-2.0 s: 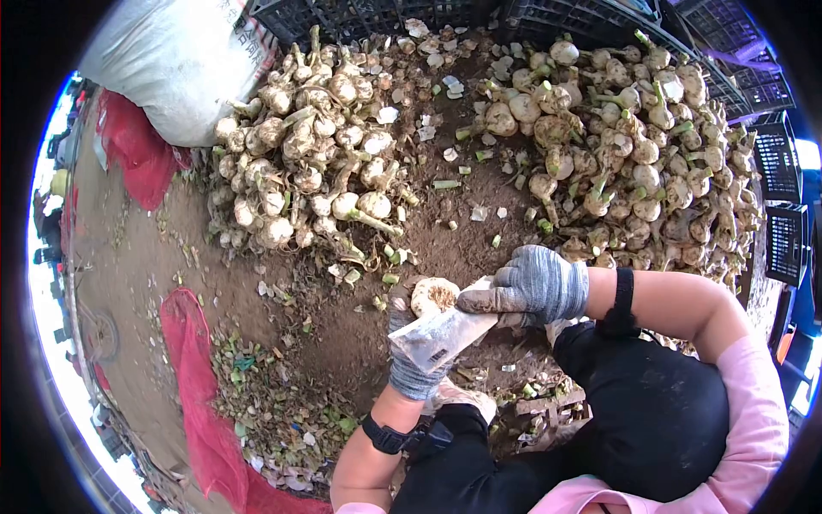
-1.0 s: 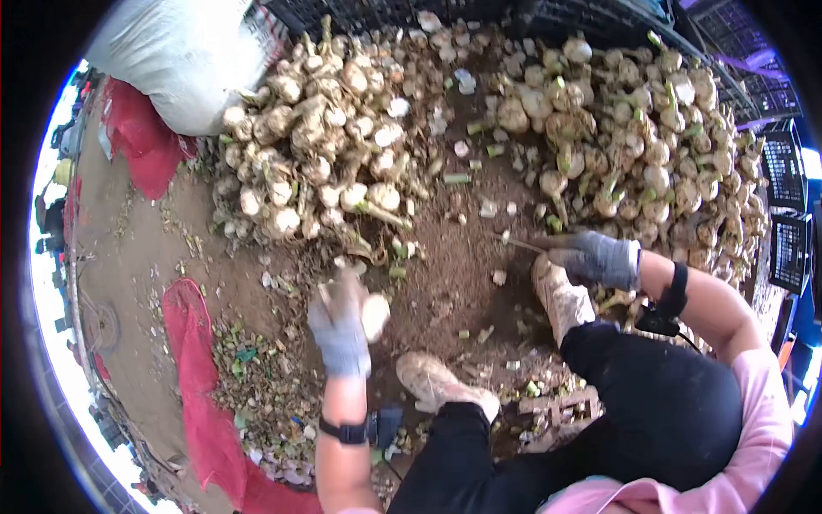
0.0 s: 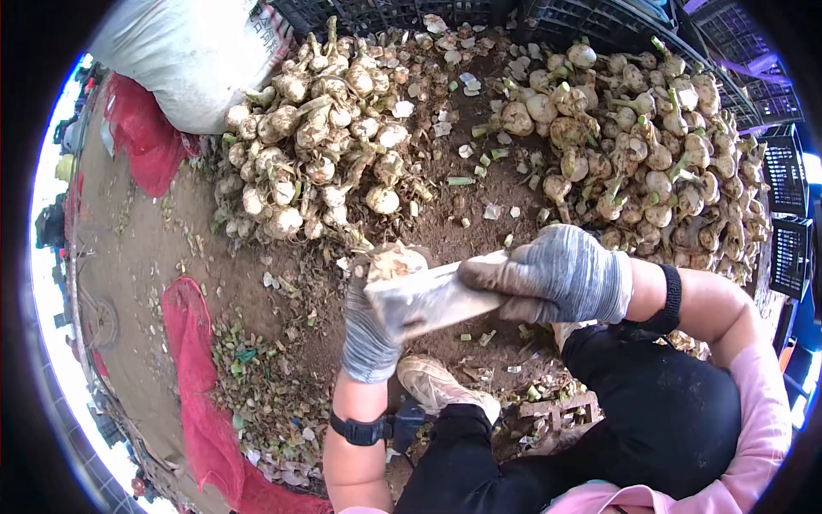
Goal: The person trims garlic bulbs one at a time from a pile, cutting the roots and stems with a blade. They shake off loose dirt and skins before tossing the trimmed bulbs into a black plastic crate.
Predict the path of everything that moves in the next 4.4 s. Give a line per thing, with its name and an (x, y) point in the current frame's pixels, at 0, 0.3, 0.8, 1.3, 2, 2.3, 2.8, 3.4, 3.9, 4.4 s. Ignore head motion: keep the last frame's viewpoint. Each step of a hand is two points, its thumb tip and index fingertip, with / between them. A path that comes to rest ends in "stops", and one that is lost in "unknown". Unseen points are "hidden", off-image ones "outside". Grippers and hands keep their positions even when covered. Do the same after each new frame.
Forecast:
steel cleaver: (434, 297) (400, 346) (506, 204) (519, 254) (479, 230) (471, 254) (408, 339) (483, 226) (508, 256) (482, 258)
garlic bulb: (396, 266) (410, 288) (442, 321) (345, 302) hidden hidden hidden hidden hidden hidden
garlic bulb: (381, 199) (381, 199) (381, 199) (381, 199) (401, 219) (413, 263) (422, 282) (435, 325) (422, 245) hidden
left hand: (389, 291)/(409, 258) (480, 334)/(452, 276) (473, 339)/(443, 296) (331, 287)/(336, 278) (410, 220)/(394, 209) (396, 275)/(400, 241) (479, 332)/(470, 289) (468, 333)/(457, 304) (433, 269)/(403, 224) (307, 228)/(291, 205)
right hand: (511, 315)/(467, 270) (488, 350)/(433, 305) (551, 240)/(533, 206) (551, 271)/(539, 264) (525, 258)/(501, 227) (521, 282)/(492, 246) (490, 344)/(437, 300) (541, 257)/(513, 222) (540, 277)/(527, 258) (525, 278)/(505, 255)

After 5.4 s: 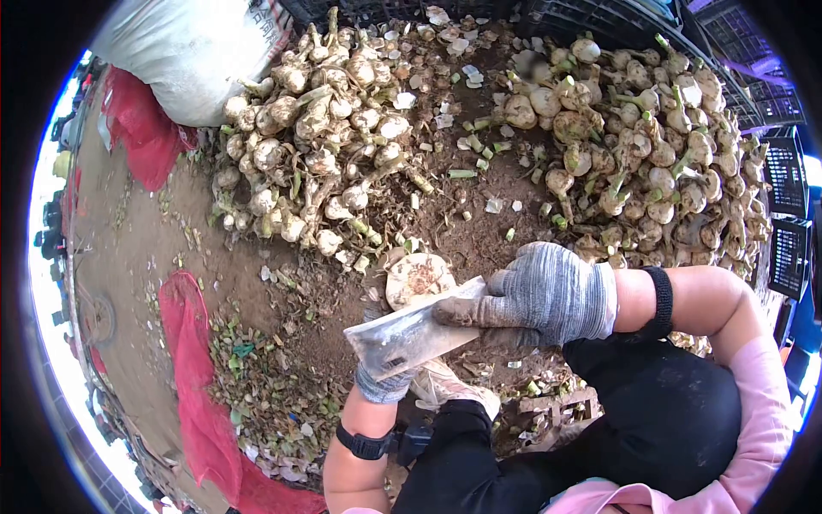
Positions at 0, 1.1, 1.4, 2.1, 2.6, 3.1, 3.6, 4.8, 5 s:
steel cleaver: (414, 332) (488, 236) (508, 235) (481, 263) (431, 312) (485, 198) (476, 271) (433, 295) (412, 335)
garlic bulb: (419, 283) (450, 337) (416, 340) (630, 97) hidden hidden hidden hidden hidden
garlic bulb: (329, 242) (329, 242) (329, 242) (329, 237) (412, 279) (440, 326) (440, 335) hidden hidden
garlic bulb: (337, 208) (337, 208) (337, 208) (337, 208) (337, 208) (337, 208) (337, 208) (402, 267) (421, 284)
left hand: (476, 327)/(453, 266) (467, 366)/(450, 324) (460, 359)/(431, 358) (347, 234)/(309, 248) (435, 309)/(429, 265) (490, 330)/(463, 287) (475, 349)/(445, 355) (401, 282)/(408, 257) (478, 332)/(466, 278)
right hand: (494, 338)/(444, 302) (542, 262)/(514, 229) (544, 253)/(528, 229) (525, 284)/(508, 263) (506, 327)/(459, 283) (535, 250)/(516, 207) (529, 285)/(503, 262) (507, 312)/(463, 271) (497, 334)/(442, 304)

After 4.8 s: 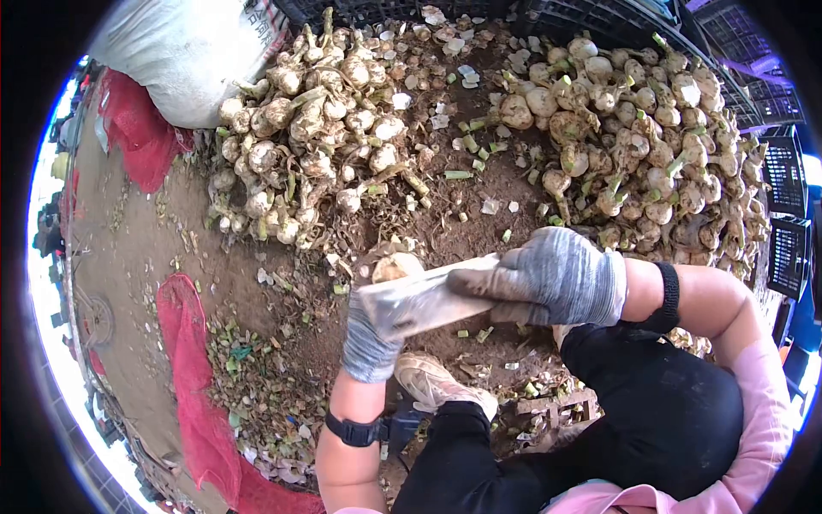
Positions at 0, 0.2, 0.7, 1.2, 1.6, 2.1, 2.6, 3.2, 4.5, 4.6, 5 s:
steel cleaver: (426, 299) (405, 341) (499, 216) (507, 253) (486, 262) (483, 236) (414, 339) (506, 212) (525, 237) (500, 242) (445, 248)
garlic bulb: (397, 270) (416, 288) (439, 320) (379, 326) hidden hidden hidden hidden hidden hidden hidden
garlic bulb: (348, 200) (348, 200) (348, 200) (348, 200) (352, 207) (356, 216) (414, 291) (422, 316) (346, 322) (362, 307) (430, 278)
left hand: (397, 285)/(404, 260) (473, 336)/(461, 281) (474, 350)/(439, 297) (383, 321)/(382, 324) (388, 190)/(358, 191) (387, 220)/(355, 199) (465, 329)/(458, 290) (459, 331)/(416, 287) (369, 304)/(365, 306) (379, 285)/(375, 290) (444, 301)/(433, 284)
right hand: (502, 316)/(457, 275) (491, 339)/(436, 309) (549, 248)/(525, 209) (549, 274)/(537, 256) (527, 283)/(509, 268) (529, 264)/(508, 240) (501, 345)/(448, 302) (548, 251)/(529, 208) (550, 262)/(533, 242) (542, 265)/(521, 242) (477, 264)/(465, 248)

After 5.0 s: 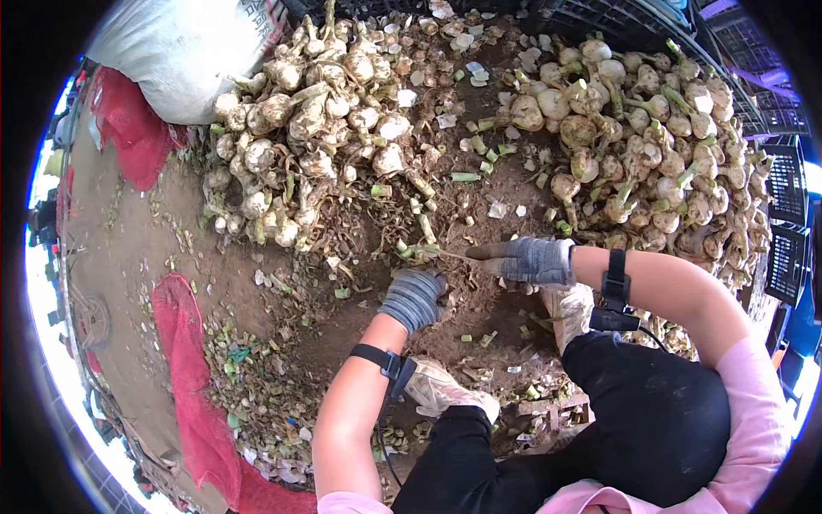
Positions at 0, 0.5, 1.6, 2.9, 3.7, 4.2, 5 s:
steel cleaver: (452, 254) (444, 261) (473, 267) (490, 230) (482, 286) (486, 275) (479, 265)
garlic bulb: (434, 283) (387, 281) hidden hidden hidden hidden hidden
garlic bulb: (388, 161) (388, 161) (309, 305) (426, 350) (703, 177) hidden hidden
small long-stemmed garlic bulb: hidden hidden (348, 190) (348, 190) (348, 190) (338, 164) hidden
left hand: (449, 306)/(437, 288) (391, 276)/(390, 273) (289, 293)/(297, 290) (460, 383)/(417, 328) (443, 238)/(407, 182) (355, 165)/(340, 158) (391, 173)/(347, 135)
right hand: (485, 273)/(472, 254) (476, 272)/(460, 254) (508, 293)/(488, 261) (526, 262)/(508, 226) (529, 305)/(511, 286) (529, 288)/(513, 277) (524, 276)/(507, 269)

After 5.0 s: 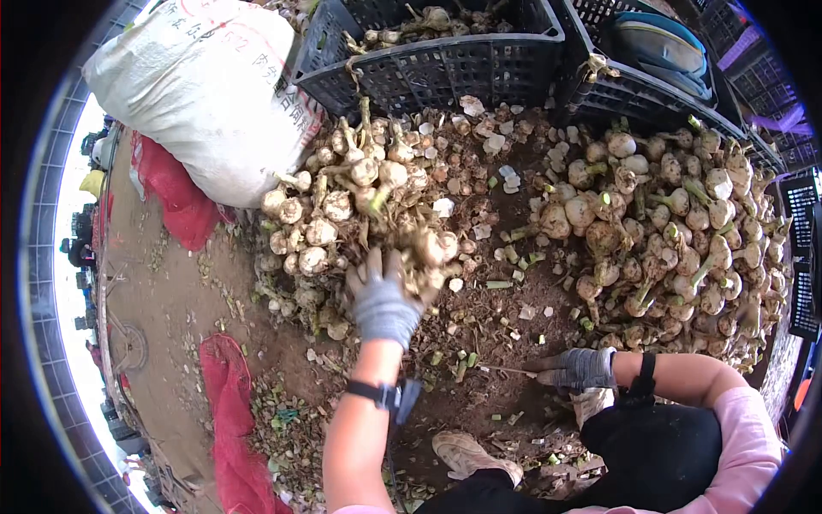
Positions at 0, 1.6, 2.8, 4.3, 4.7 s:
steel cleaver: (506, 370) (521, 372) (521, 374) (572, 357) (544, 364)
garlic bulb: hidden (507, 308) (507, 308) (511, 273) (441, 361)
left hand: (433, 295)/(393, 257) (396, 266)/(391, 262) (366, 322)/(366, 318) (512, 289)/(502, 259) (457, 376)/(439, 337)
right hand: (543, 381)/(530, 371) (553, 384)/(539, 368) (551, 388)/(541, 374) (601, 373)/(587, 361) (570, 382)/(557, 361)

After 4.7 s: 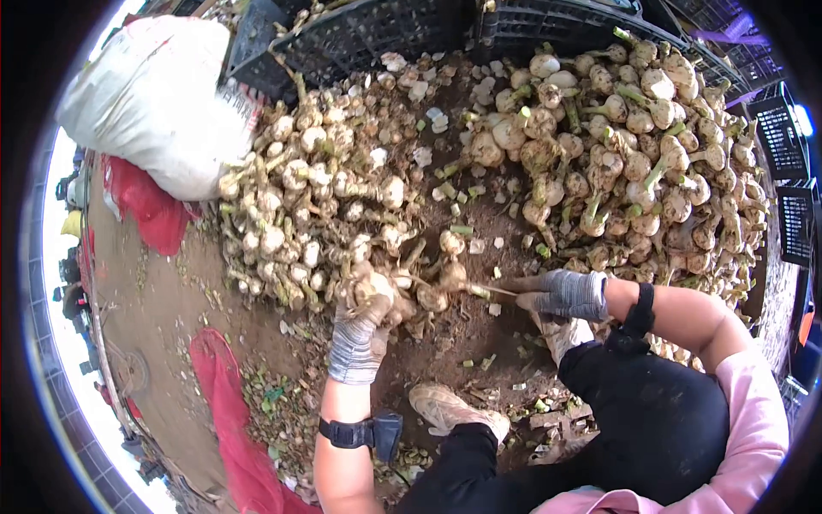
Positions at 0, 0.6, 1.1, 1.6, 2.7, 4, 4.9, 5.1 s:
steel cleaver: (491, 289) (364, 418) (449, 273) (494, 297) (398, 383) (499, 287) (418, 371) (400, 398)
garlic bulb: (371, 290) (387, 357) (384, 394) (366, 390) hidden hidden hidden hidden
garlic bulb: hidden (388, 328) (388, 328) (388, 328) (389, 324) (352, 374) hidden hidden
garlic bulb: (432, 298) (432, 298) (432, 298) (432, 298) (432, 298) (432, 298) (399, 323) (409, 337)
left hand: (385, 301)/(367, 268) (436, 397)/(424, 358) (392, 416)/(380, 378) (383, 380)/(375, 380) (405, 343)/(412, 314) (354, 364)/(351, 359) (365, 335)/(391, 316) (461, 383)/(453, 342)
right hand: (520, 304)/(508, 287) (435, 421)/(382, 394) (497, 304)/(475, 263) (528, 311)/(513, 286) (472, 389)/(418, 361) (529, 310)/(511, 274) (483, 379)/(437, 355) (468, 403)/(418, 376)

